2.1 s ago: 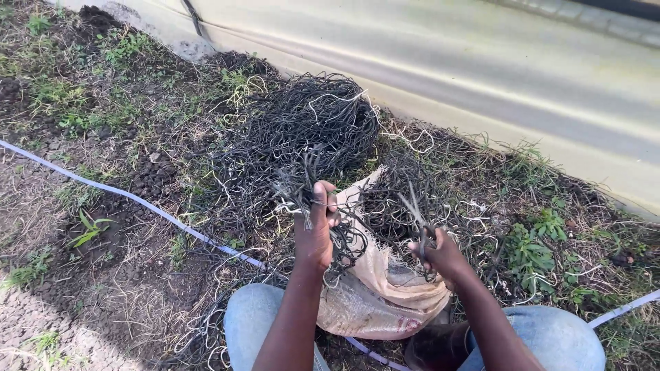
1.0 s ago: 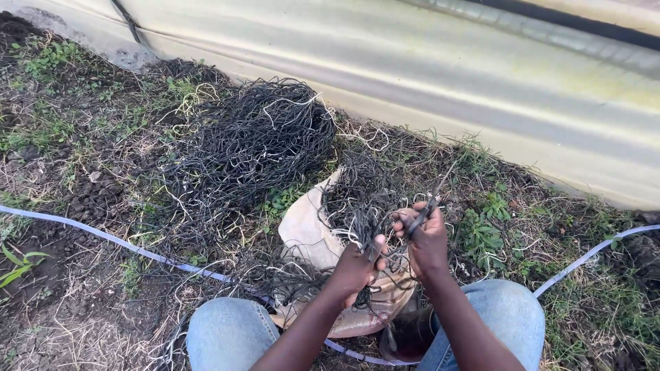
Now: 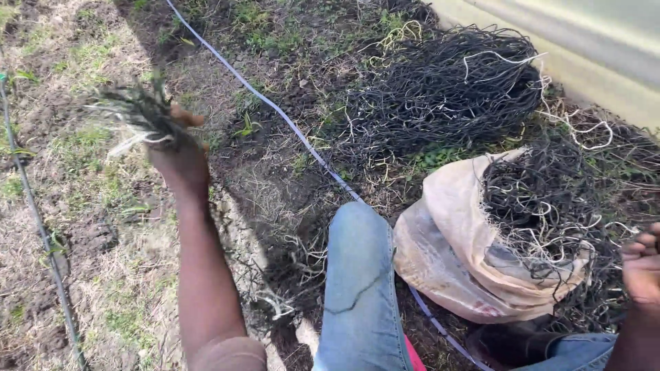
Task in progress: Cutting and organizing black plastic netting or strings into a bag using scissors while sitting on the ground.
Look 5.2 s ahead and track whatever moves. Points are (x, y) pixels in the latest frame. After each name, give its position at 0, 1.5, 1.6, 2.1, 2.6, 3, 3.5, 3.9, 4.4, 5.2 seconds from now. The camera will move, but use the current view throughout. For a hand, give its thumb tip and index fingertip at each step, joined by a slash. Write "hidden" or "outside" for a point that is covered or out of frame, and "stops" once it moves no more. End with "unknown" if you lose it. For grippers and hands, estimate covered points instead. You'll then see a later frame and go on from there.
metal scissors with dark handles: hidden (514, 197) (582, 203) outside (592, 228) (655, 238) (517, 220) (508, 230) (570, 216) (553, 199)
bundle of cut black strings: (165, 129) (422, 168) (432, 170) (485, 255) (482, 227) (436, 181) (407, 164) (405, 163) (374, 171) (347, 170)
left hand: (175, 117)/(192, 117) (437, 152)/(446, 161) (449, 156)/(459, 169) (516, 241)/(518, 259) (508, 223)/(498, 225) (466, 167)/(460, 165) (409, 136)/(415, 133) (404, 134)/(421, 142) (346, 135)/(353, 154) (320, 138)/(330, 150)
right hand: outside (514, 216)/(535, 195) (556, 210)/(583, 195) (638, 222)/outside (552, 222)/(572, 220) (612, 222)/(612, 218) (507, 246)/(525, 229) (515, 263)/(518, 245) (532, 226)/(562, 223) (532, 213)/(556, 205)

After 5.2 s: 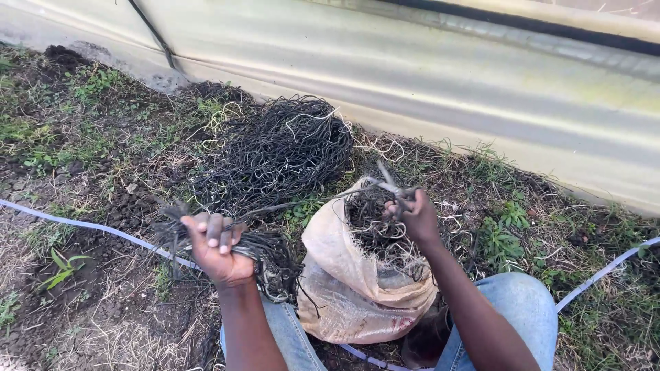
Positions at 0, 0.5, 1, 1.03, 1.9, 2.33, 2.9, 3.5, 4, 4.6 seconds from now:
metal scissors with dark handles: (397, 192) (511, 209) (381, 233) (392, 222) (519, 182) (389, 261) (332, 304) (401, 203) (412, 228) (480, 213)
bundle of cut black strings: (229, 242) (373, 246) (229, 256) (221, 256) (190, 245) (255, 229) (276, 236) (356, 242) (347, 242) (397, 271)
left hand: (185, 223)/(201, 231) (400, 237)/(406, 238) (180, 247)/(183, 242) (154, 251)/(155, 245) (153, 226)/(166, 222) (218, 200)/(234, 204) (242, 202)/(256, 208) (354, 213)/(365, 226) (338, 204)/(348, 206) (412, 252)/(416, 258)
right hand: (390, 208)/(401, 195) (447, 220)/(462, 197) (397, 236)/(393, 227) (403, 229)/(403, 223) (493, 189)/(503, 183) (407, 273)/(397, 261) (327, 307)/(326, 304) (411, 215)/(417, 203) (399, 235)/(401, 226) (455, 213)/(464, 208)

